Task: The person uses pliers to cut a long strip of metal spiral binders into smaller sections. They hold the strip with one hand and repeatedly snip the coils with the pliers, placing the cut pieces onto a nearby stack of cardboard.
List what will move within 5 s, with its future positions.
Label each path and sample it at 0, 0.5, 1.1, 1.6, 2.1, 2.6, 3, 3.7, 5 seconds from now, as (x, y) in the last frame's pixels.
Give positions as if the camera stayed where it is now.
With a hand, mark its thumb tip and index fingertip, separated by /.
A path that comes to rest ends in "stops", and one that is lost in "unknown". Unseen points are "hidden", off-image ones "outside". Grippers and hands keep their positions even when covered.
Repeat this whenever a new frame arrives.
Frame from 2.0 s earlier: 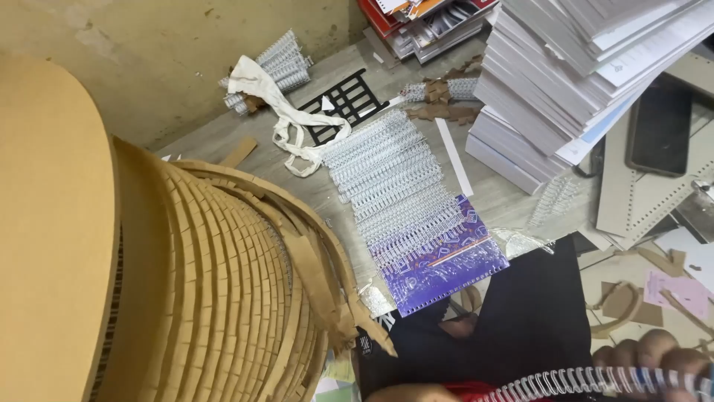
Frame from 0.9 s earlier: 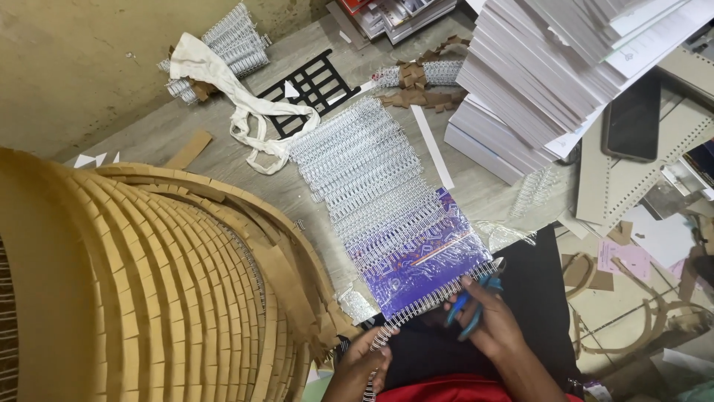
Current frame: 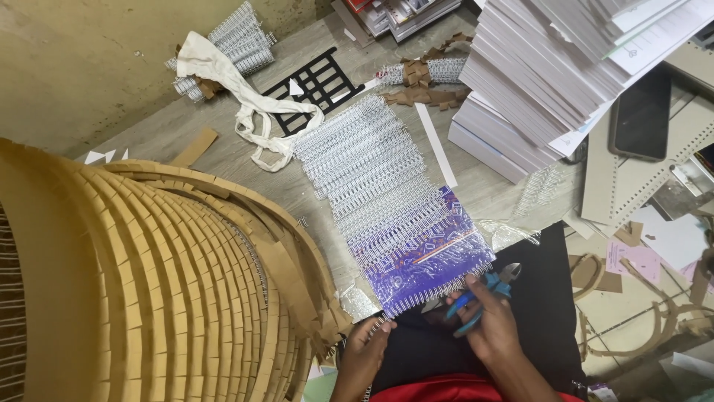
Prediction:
blue-handled cutting pliers: (489, 295) (505, 282) (427, 326) (421, 326) (420, 328) (419, 327) (502, 288) (513, 285) (425, 329)
long strip of metal spiral binding: (433, 297) (428, 300) (428, 301) (424, 303) (425, 303) (396, 367) (399, 365) (400, 380) hidden
short cut spiral binding piece: hidden hidden hidden hidden hidden (455, 286) (447, 290) (451, 310) (422, 248)
left hand: (387, 322)/(396, 327) (394, 317)/(379, 349) (398, 309)/(404, 310) (396, 309)/(407, 317) (402, 308)/(417, 324) (410, 309)/(418, 326) (403, 312)/(398, 320) (413, 331)/(418, 316) (400, 307)/(430, 303)
right hand: (469, 278)/(476, 281) (491, 260)/(489, 266) (438, 336)/(428, 325) (422, 335)/(422, 335) (407, 334)/(421, 338) (415, 329)/(427, 338) (477, 275)/(475, 284) (486, 268)/(488, 275) (406, 347)/(408, 341)

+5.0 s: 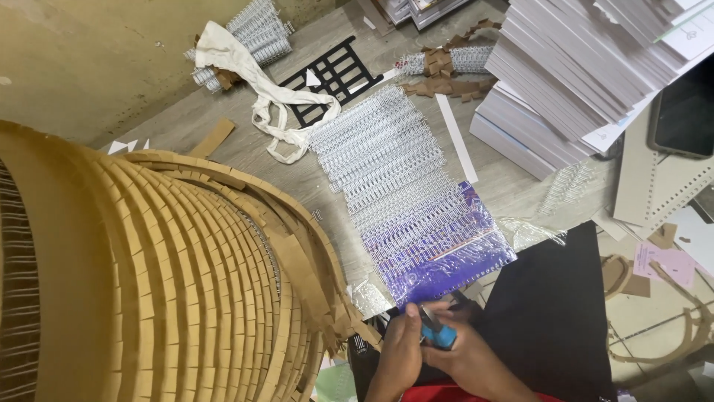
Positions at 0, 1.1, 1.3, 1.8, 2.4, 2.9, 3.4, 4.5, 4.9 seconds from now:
blue-handled cutting pliers: (437, 331) (521, 293) (522, 291) (517, 290) (444, 320) (437, 328) (433, 330) (494, 279) (435, 324)
long strip of metal spiral binding: hidden (458, 322) (451, 318) (450, 298) (441, 301) (441, 304) (358, 373) (349, 372) (357, 369)
short cut spiral binding piece: hidden hidden hidden hidden hidden hidden (468, 289) (438, 261) (440, 254)
left hand: (412, 308)/(444, 304) (436, 376)/(439, 377) (416, 373)/(421, 366) (411, 314)/(403, 343) (408, 317)/(404, 313) (406, 314)/(400, 306) (424, 317)/(410, 333) (391, 290)/(382, 268) (415, 324)/(423, 301)
right hand: (417, 348)/(419, 342) (496, 282)/(506, 283) (498, 278)/(507, 282) (496, 273)/(504, 280) (447, 328)/(445, 327) (443, 334)/(438, 330) (422, 332)/(432, 341) (476, 270)/(464, 257) (418, 336)/(424, 335)

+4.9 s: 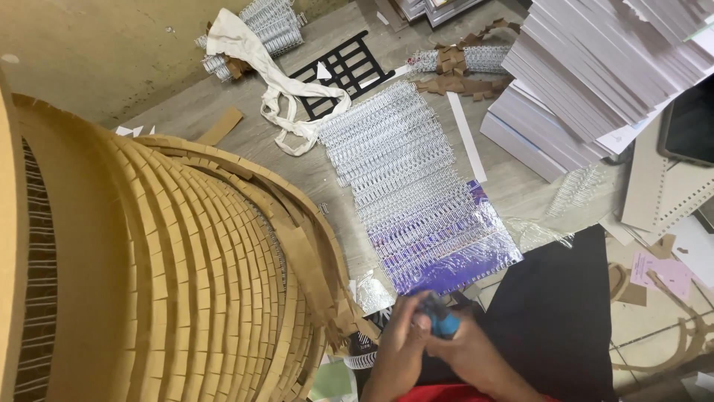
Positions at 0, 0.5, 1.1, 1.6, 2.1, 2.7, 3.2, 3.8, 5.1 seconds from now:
blue-handled cutting pliers: (441, 318) (509, 307) (543, 273) (538, 273) (518, 301) (434, 325) (497, 302) (521, 276) (538, 276)
long strip of metal spiral binding: (363, 360) (422, 342) (452, 297) (453, 295) (456, 292) (447, 298) (408, 355) (384, 310) (452, 292)
short cut spiral binding piece: hidden hidden hidden hidden hidden hidden (463, 282) (449, 261) (447, 251)
left hand: (423, 316)/(431, 294) (388, 395)/outside (403, 330)/(407, 352) (407, 320)/(414, 334) (417, 311)/(413, 344) (414, 304)/(415, 312) (415, 303)/(413, 314) (407, 289)/(401, 270) (407, 315)/(405, 338)
right hand: (423, 330)/(429, 329) (477, 304)/(473, 303) (513, 264)/(524, 261) (508, 266)/(518, 269) (490, 292)/(496, 293) (426, 327)/(438, 333) (468, 298)/(470, 301) (502, 261)/(487, 255) (510, 266)/(522, 269)

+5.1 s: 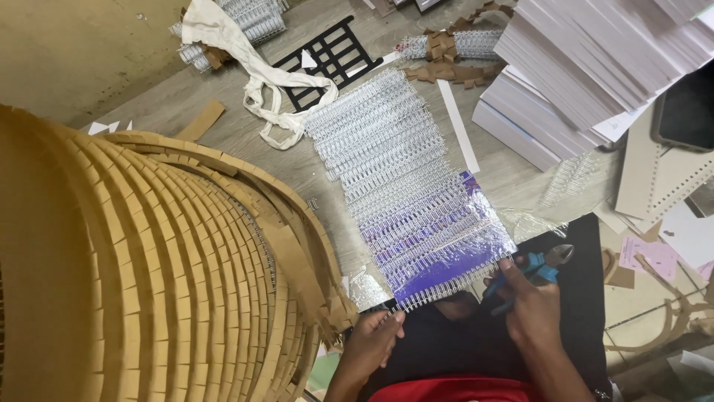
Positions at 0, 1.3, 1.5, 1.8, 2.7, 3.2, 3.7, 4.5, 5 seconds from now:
blue-handled cutting pliers: (533, 271) (439, 319) (435, 318) (430, 320) (530, 271) (521, 275) (489, 265) (532, 270) (530, 273)
long strip of metal spiral binding: (446, 289) (443, 292) (442, 293) (441, 296) (402, 357) (382, 317) (375, 310) (441, 310) (442, 294)
short cut spiral binding piece: hidden hidden hidden hidden (459, 282) (444, 272) (439, 254) stops
left hand: (402, 314)/(400, 337) (407, 307)/(412, 322) (407, 307)/(404, 299) (404, 306)/(396, 303) (411, 299)/(418, 310) (409, 296)/(402, 277) (395, 287)/(396, 270) (403, 360)/(410, 369) (402, 324)/(390, 314)
right hand: (505, 262)/(517, 264) (446, 325)/(436, 314) (442, 325)/(436, 321) (423, 326)/(435, 329) (503, 256)/(505, 269) (499, 264)/(486, 257) (468, 263)/(457, 250) (503, 264)/(512, 272) (501, 267)/(512, 268)

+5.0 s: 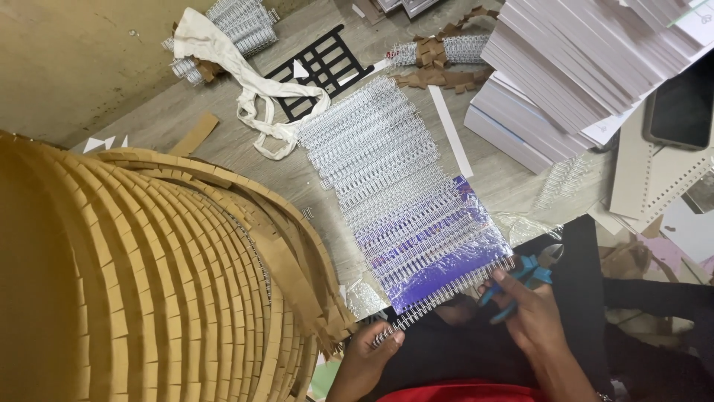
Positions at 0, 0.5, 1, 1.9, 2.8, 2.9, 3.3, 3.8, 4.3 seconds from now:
blue-handled cutting pliers: (527, 276) (523, 273) (454, 327) (429, 326) (528, 284) (521, 279) (497, 272) (451, 334) (532, 273)
long strip of metal spiral binding: (440, 299) (445, 295) (442, 297) (350, 369) (387, 338) (381, 327) (375, 316) (367, 374) (440, 313)
short cut spiral binding piece: hidden hidden hidden (463, 286) (453, 296) (443, 284) (437, 260) stops
left hand: (400, 331)/(388, 320) (397, 319)/(405, 340) (404, 309)/(402, 316) (414, 312)/(411, 329) (414, 324)/(414, 305) (405, 313)/(404, 294) (397, 296)/(387, 274) (439, 333)/(448, 305) (404, 369)/(413, 368)
right hand: (498, 271)/(509, 272) (492, 268)/(500, 276) (449, 326)/(442, 315) (413, 328)/(425, 340) (502, 269)/(502, 271) (494, 270)/(489, 263) (474, 269)/(465, 256) (428, 349)/(430, 350) (500, 267)/(514, 270)

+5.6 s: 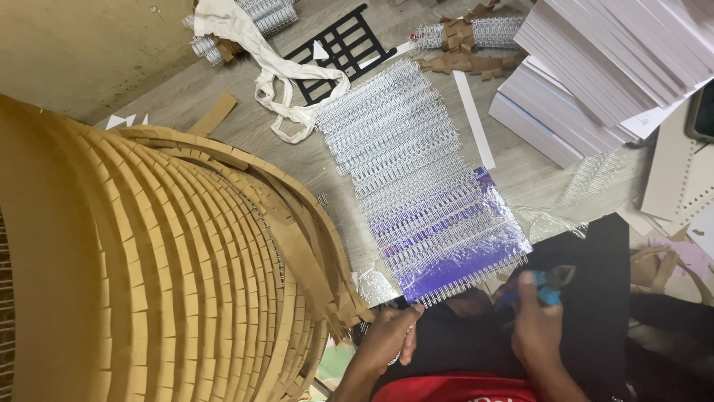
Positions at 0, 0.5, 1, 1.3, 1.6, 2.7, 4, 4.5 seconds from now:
blue-handled cutting pliers: (543, 288) (442, 313) (442, 318) (440, 318) (468, 314) (515, 273) (551, 265) (545, 283)
long strip of metal spiral binding: (462, 287) (451, 291) (450, 292) (360, 358) (412, 349) (390, 312) (452, 289) (463, 284)
short cut spiral binding piece: hidden hidden hidden (478, 279) (473, 280) (456, 261) stops
left hand: (420, 304)/(411, 346) (416, 301)/(407, 294) (416, 301)/(417, 293) (428, 303)/(421, 322) (426, 306)/(423, 313) (410, 291)/(407, 268) (406, 322)/(416, 328) (418, 311)/(404, 346)
right hand: (523, 275)/(511, 286) (450, 321)/(442, 319) (436, 323)/(442, 326) (427, 318)/(439, 332) (447, 315)/(450, 310) (491, 267)/(481, 257) (519, 260)/(533, 258) (517, 272)/(520, 278)

